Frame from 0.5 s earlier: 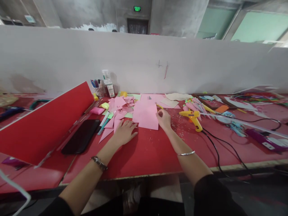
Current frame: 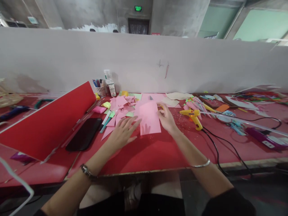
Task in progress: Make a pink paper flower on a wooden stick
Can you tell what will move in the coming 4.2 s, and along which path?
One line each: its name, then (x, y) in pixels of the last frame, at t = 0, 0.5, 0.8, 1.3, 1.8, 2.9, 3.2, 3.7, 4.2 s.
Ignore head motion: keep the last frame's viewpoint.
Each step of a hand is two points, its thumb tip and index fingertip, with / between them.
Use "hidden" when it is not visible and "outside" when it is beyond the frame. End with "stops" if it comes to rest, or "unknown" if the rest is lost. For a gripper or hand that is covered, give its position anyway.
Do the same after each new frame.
pink paper sheet: (149, 118) (153, 139) (153, 145) (153, 149) (153, 148) (147, 143) stops
left hand: (136, 136)/(141, 122) (142, 155)/(153, 140) (151, 167)/(151, 143) (143, 164)/(148, 141) (145, 160)/(148, 144) (146, 157)/(147, 136) (146, 157)/(147, 136) (146, 160)/(147, 136) (143, 162)/(151, 148)
right hand: (158, 113)/(155, 106) (168, 140)/(159, 139) (161, 159)/(156, 155) (160, 175)/(153, 158) (164, 155)/(161, 158) (152, 140)/(154, 145) stops

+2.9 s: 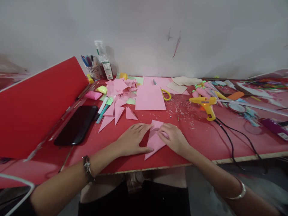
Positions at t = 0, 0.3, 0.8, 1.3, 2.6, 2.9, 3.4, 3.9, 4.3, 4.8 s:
pink paper sheet: (155, 137) (155, 137) (156, 137) (155, 136) (156, 136) (156, 136) (155, 136) (155, 136) (156, 135) (160, 133)
left hand: (153, 151)/(153, 127) (153, 151)/(153, 128) (153, 154)/(153, 127) (149, 157)/(157, 141) (148, 160)/(154, 147) (148, 159)/(156, 147) (150, 149)/(154, 140) (150, 157)/(154, 139) (149, 157)/(154, 143) (144, 158)/(154, 142)
right hand: (158, 132)/(160, 137) (158, 132)/(160, 137) (158, 131)/(160, 137) (158, 132)/(160, 137) (158, 131)/(160, 136) (158, 131)/(160, 136) (159, 131)/(159, 135) (158, 131)/(159, 135) (159, 131)/(158, 135) (156, 170)/(147, 155)

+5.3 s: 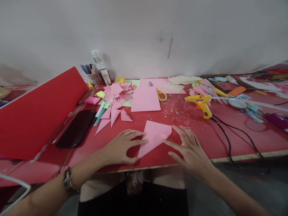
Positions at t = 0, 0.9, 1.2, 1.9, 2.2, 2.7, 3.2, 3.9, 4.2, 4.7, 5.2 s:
pink paper sheet: (154, 135) (155, 135) (156, 135) (150, 150) (149, 153) (148, 144) (148, 143) (147, 144) (145, 144) (147, 145) (148, 145)
left hand: (136, 158)/(148, 143) (151, 168)/(156, 142) (151, 178)/(156, 143) (134, 157)/(144, 154) (134, 161)/(139, 154) (139, 155)/(141, 152) (136, 149)/(128, 154) (129, 158)/(141, 155) (119, 160)/(133, 155) (117, 159)/(133, 155) (116, 160)/(133, 155)
right hand: (167, 152)/(163, 141) (151, 168)/(152, 146) (154, 170)/(149, 151) (153, 169)/(148, 152) (155, 163)/(148, 157) (150, 154)/(152, 157) (152, 146)/(155, 150) (153, 145)/(156, 151) (145, 156)/(140, 146) (157, 166)/(153, 154) (161, 155)/(158, 141)

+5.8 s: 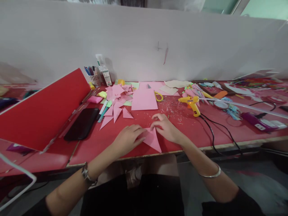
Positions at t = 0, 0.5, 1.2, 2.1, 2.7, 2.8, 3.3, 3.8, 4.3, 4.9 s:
pink paper sheet: (152, 138) (155, 136) (152, 137) (147, 133) (145, 134) (146, 134) (146, 136) (150, 143) (150, 140) (144, 127)
pink rectangular paper strip: hidden hidden (159, 137) (162, 135) (166, 137) (167, 137) (173, 139) (167, 117) (135, 101) (126, 96)
left hand: (143, 138)/(146, 133) (147, 136)/(149, 128) (148, 135)/(150, 129) (151, 145)/(154, 138) (157, 156)/(159, 140) (159, 164)/(161, 141) (149, 172)/(165, 144) (147, 149)/(149, 132) (141, 144)/(141, 133) (137, 138)/(137, 140)
right hand: (157, 127)/(151, 131) (156, 125)/(153, 125) (159, 128)/(157, 126) (163, 131)/(163, 120) (169, 138)/(162, 131) (169, 137)/(163, 131) (174, 145)/(168, 141) (169, 124)/(161, 118) (137, 101)/(133, 94) (134, 93)/(131, 94)

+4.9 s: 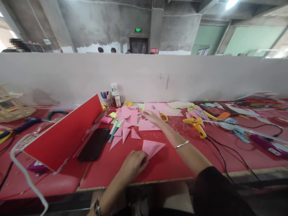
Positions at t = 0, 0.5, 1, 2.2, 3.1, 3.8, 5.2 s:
pink paper sheet: (152, 148) (153, 154) (158, 165) (155, 158) (154, 158) (156, 157) (153, 157)
left hand: (145, 161)/(145, 162) (158, 183)/(153, 163) (149, 175)/(154, 169) (146, 164)/(147, 164) (144, 159)/(139, 167) (149, 160)/(157, 155) unknown
right hand: (142, 115)/(139, 116) (162, 164)/(158, 167) (169, 172)/(164, 170) (164, 162)/(165, 166) (167, 157)/(171, 164) (167, 156)/(169, 162) (169, 156)/(169, 161)

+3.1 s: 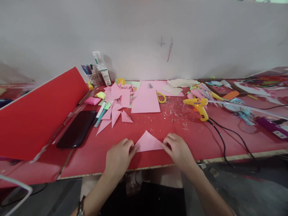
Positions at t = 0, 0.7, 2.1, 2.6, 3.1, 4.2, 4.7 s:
pink paper sheet: (147, 143) (150, 142) (147, 142) (148, 141) (148, 142) (149, 133) (142, 112)
left hand: (136, 144)/(130, 152) (141, 146)/(150, 140) unknown
right hand: (162, 142)/(166, 149) (162, 141)/(164, 147) (164, 141)/(164, 145) (135, 166)/(135, 149) (171, 161)/(167, 149) (155, 145)/(147, 137) (154, 125)/(142, 113)

